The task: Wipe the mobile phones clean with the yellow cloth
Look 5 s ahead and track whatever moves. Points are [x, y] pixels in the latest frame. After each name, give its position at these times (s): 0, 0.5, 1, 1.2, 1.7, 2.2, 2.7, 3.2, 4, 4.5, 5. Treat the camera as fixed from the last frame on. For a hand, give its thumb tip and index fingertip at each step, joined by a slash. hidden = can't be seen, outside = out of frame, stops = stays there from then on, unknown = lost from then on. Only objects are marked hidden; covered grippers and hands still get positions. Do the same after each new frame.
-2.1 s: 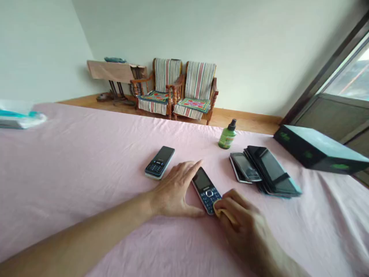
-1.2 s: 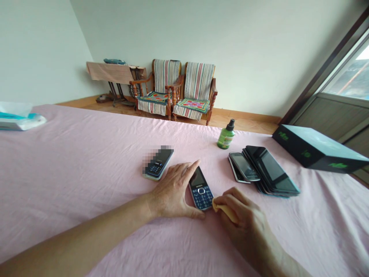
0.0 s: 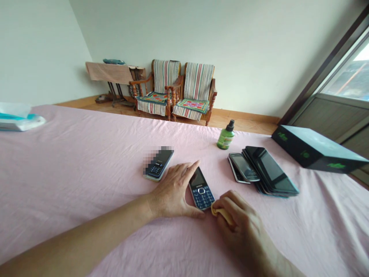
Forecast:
blue keypad phone: [201, 189] [202, 189] [201, 189] [201, 189] [201, 189] [201, 189] [202, 190] [202, 189] [200, 198] stops
yellow cloth: [221, 212] [219, 214] [220, 212] [219, 214] [214, 215] [217, 214] [221, 211] [221, 211] [220, 215] [213, 192] [205, 175]
left hand: [205, 217]/[201, 163] [205, 214]/[202, 162] [205, 216]/[202, 162] [205, 215]/[202, 163] [206, 218]/[202, 163] [205, 215]/[202, 163] [204, 216]/[201, 163] [205, 219]/[202, 163] [197, 229]/[208, 170] [197, 232]/[210, 170] [198, 235]/[204, 162]
right hand: [224, 213]/[215, 218] [220, 212]/[209, 216] [221, 212]/[212, 218] [220, 213]/[212, 220] [217, 212]/[208, 221] [216, 211]/[209, 219] [220, 209]/[212, 217] [220, 207]/[212, 215] [218, 213]/[209, 216] [215, 191]/[205, 192] [206, 174]/[200, 180]

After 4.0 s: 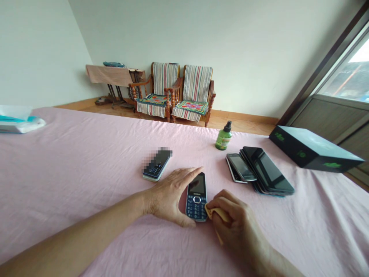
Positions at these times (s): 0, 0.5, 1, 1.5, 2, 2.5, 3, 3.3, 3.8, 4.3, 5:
yellow cloth: [217, 214] [210, 191] [202, 176] [196, 177] [187, 190] [201, 214] [209, 199] [208, 201] [208, 204] [207, 211] [208, 208]
left hand: [194, 229]/[204, 170] [194, 231]/[206, 170] [194, 235]/[200, 162] [194, 230]/[193, 157] [194, 227]/[192, 156] [194, 224]/[193, 158] [192, 225]/[195, 162] stops
right hand: [215, 212]/[206, 215] [212, 191]/[202, 192] [203, 174]/[197, 180] [199, 175]/[192, 180] [190, 186]/[189, 197] [203, 214]/[197, 219] [212, 202]/[203, 203] [212, 204]/[201, 203] [212, 206]/[201, 206] [211, 211]/[203, 218] [211, 209]/[202, 215]

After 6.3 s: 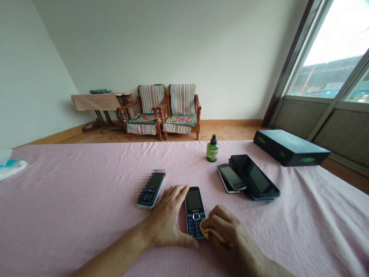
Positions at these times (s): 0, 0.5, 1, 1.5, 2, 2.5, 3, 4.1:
blue keypad phone: [195, 213] [196, 213] [195, 216] [195, 216] [195, 216] [194, 214] [192, 206] [194, 211]
yellow cloth: [208, 231] [209, 232] [207, 235] [206, 235] [201, 239] [192, 239] [186, 218] [190, 240]
left hand: [197, 247]/[191, 187] [197, 249]/[191, 187] [196, 254]/[192, 189] [197, 253]/[192, 188] [196, 257]/[192, 188] [194, 254]/[188, 179] [192, 254]/[185, 177] [192, 249]/[187, 179]
right hand: [209, 230]/[202, 237] [210, 233]/[202, 238] [210, 234]/[202, 242] [209, 234]/[200, 240] [205, 239]/[198, 245] [196, 243]/[191, 249] [189, 226]/[188, 238] [194, 238]/[190, 257]

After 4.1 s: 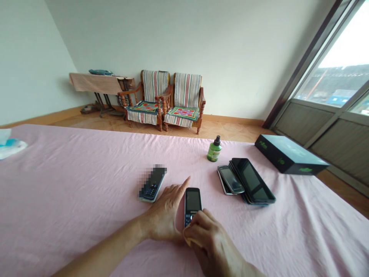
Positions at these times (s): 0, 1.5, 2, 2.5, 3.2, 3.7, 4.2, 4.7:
blue keypad phone: [193, 209] [195, 213] [193, 195] [197, 193] [201, 184] [195, 192] [196, 188] [194, 192]
yellow cloth: [188, 236] [205, 212] [211, 207] [212, 185] [193, 200] [205, 184] [183, 198] [208, 186]
left hand: [188, 242]/[189, 179] [193, 244]/[199, 196] [185, 208]/[194, 197] [184, 207]/[193, 203] [185, 205]/[194, 200] [182, 202]/[190, 199] [182, 202]/[183, 181] [183, 202]/[189, 198]
right hand: [192, 235]/[188, 251] [203, 211]/[196, 209] [206, 195]/[201, 194] [211, 183]/[205, 183] [195, 198]/[185, 197] [207, 186]/[198, 182] [185, 210]/[173, 200] [210, 185]/[202, 181]

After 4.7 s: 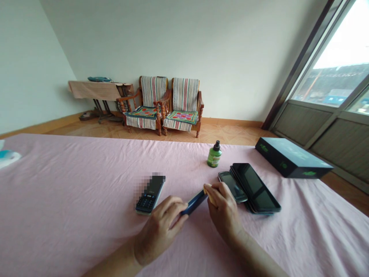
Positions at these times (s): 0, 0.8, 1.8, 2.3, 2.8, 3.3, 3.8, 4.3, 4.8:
blue keypad phone: [194, 203] [192, 206] [192, 201] [190, 202] [188, 203] [199, 196] [192, 199] [190, 197] [192, 204]
yellow cloth: [209, 195] [205, 199] [211, 199] [202, 196] [203, 198] [181, 209] [210, 200] [206, 196] [209, 200]
left hand: [183, 215]/[189, 209] [182, 214]/[189, 203] [178, 207]/[182, 204] [179, 208]/[183, 205] [178, 208]/[183, 193] [179, 209]/[181, 188] [180, 210]/[186, 201] [179, 206]/[184, 197] [185, 204]/[187, 195]
right hand: [212, 194]/[203, 189] [208, 198]/[198, 195] [211, 192]/[210, 206] [207, 195]/[198, 194] [205, 196]/[196, 196] [184, 215]/[175, 210] [212, 190]/[210, 204] [209, 197]/[207, 209] [212, 192]/[205, 196]

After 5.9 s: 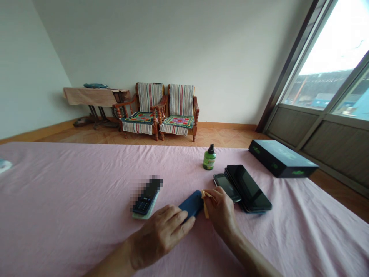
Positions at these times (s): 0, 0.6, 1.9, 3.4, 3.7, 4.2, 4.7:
blue keypad phone: [191, 205] [194, 199] [191, 202] [189, 203] [197, 195] [187, 203] [196, 197]
yellow cloth: [205, 202] [210, 193] [207, 194] [203, 195] [182, 210] [201, 195] [178, 210]
left hand: [183, 228]/[197, 222] [180, 216]/[189, 211] [178, 212]/[183, 211] [177, 212]/[181, 205] [178, 211]/[178, 199] stops
right hand: [207, 194]/[201, 198] [211, 189]/[206, 186] [210, 191]/[202, 190] [205, 195]/[196, 195] [185, 213]/[174, 211] [203, 195]/[196, 191] [182, 216]/[170, 213]

